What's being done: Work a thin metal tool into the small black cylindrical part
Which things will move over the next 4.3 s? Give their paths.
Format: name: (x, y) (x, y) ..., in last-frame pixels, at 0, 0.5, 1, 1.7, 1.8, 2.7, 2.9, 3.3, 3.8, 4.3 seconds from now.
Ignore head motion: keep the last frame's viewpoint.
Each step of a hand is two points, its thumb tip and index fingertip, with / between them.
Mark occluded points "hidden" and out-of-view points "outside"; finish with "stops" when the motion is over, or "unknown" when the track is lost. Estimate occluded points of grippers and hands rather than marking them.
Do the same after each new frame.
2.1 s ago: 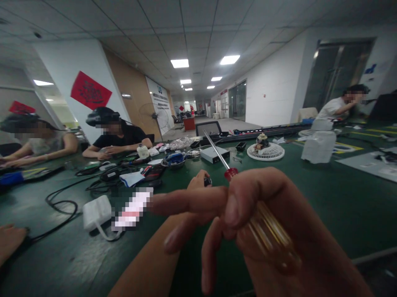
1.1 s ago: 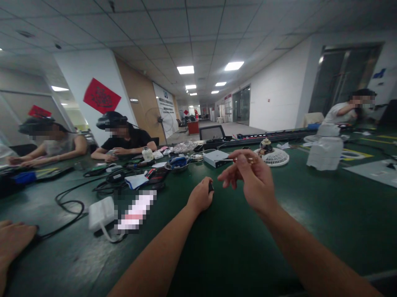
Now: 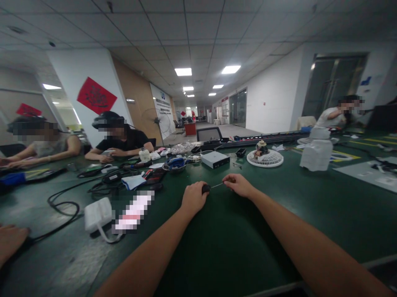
screwdriver with amber and red handle: (224, 183) (224, 182) (224, 181) (225, 181) (225, 183) (229, 176) (232, 175) (233, 186) (223, 185) (221, 186)
small round metal cap: hidden hidden hidden hidden hidden (220, 194) (220, 194) (215, 194) (215, 187) (213, 190)
left hand: (207, 192)/(208, 186) (207, 193)/(208, 187) (207, 193)/(208, 187) (208, 193)/(209, 187) (208, 193)/(209, 187) (205, 191)/(208, 186) (205, 192)/(206, 185) (207, 191)/(207, 184) (208, 194)/(207, 190) (212, 193)/(207, 196)
right hand: (224, 184)/(223, 183) (225, 182)/(224, 182) (225, 179)/(223, 181) (225, 180)/(224, 182) (225, 182)/(224, 183) (226, 175)/(228, 175) (231, 169)/(231, 170) (215, 196)/(217, 192) (218, 189)/(216, 186) (215, 190)/(213, 188)

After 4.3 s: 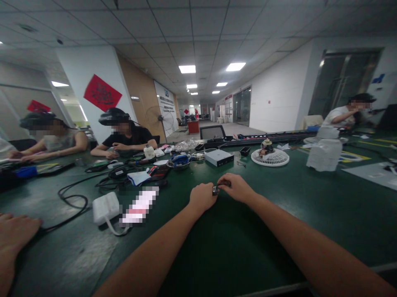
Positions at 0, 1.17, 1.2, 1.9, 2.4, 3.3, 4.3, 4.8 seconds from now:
right hand: (220, 187)/(218, 185) (220, 190)/(215, 189) (220, 190)/(215, 189) (219, 192)/(216, 188) (220, 195)/(218, 191) (220, 192)/(220, 192) (228, 169)/(226, 176) (228, 170)/(226, 176)

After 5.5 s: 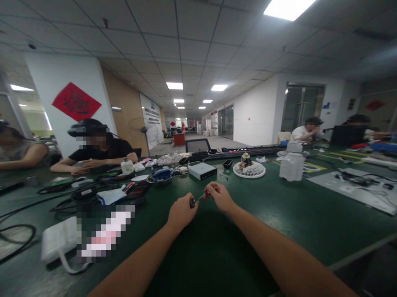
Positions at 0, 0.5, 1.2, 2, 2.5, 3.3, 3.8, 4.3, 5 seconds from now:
small black cylindrical part: (192, 202) (192, 203) (193, 205) (193, 210) (193, 214) (190, 215) (193, 210) (194, 207) (196, 209)
left hand: (197, 203)/(193, 205) (197, 203)/(193, 205) (198, 206)/(192, 206) (198, 215)/(194, 208) (195, 218)/(193, 210) (194, 220)/(191, 212) (197, 217)/(192, 211) (199, 211)/(194, 208) (202, 216)/(196, 210)
right hand: (206, 185)/(205, 192) (207, 185)/(205, 192) (204, 188)/(204, 195) (206, 190)/(205, 191) (204, 192)/(206, 197) (201, 216)/(201, 209) (198, 211)/(203, 205) (199, 205)/(206, 200) (201, 210)/(205, 201)

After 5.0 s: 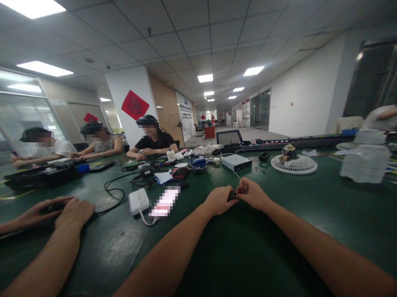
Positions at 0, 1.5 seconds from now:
screwdriver with amber and red handle: (241, 181) (245, 190)
left hand: (238, 202)/(233, 196) (231, 196)/(227, 190)
right hand: (238, 196)/(242, 189) (245, 193)/(240, 193)

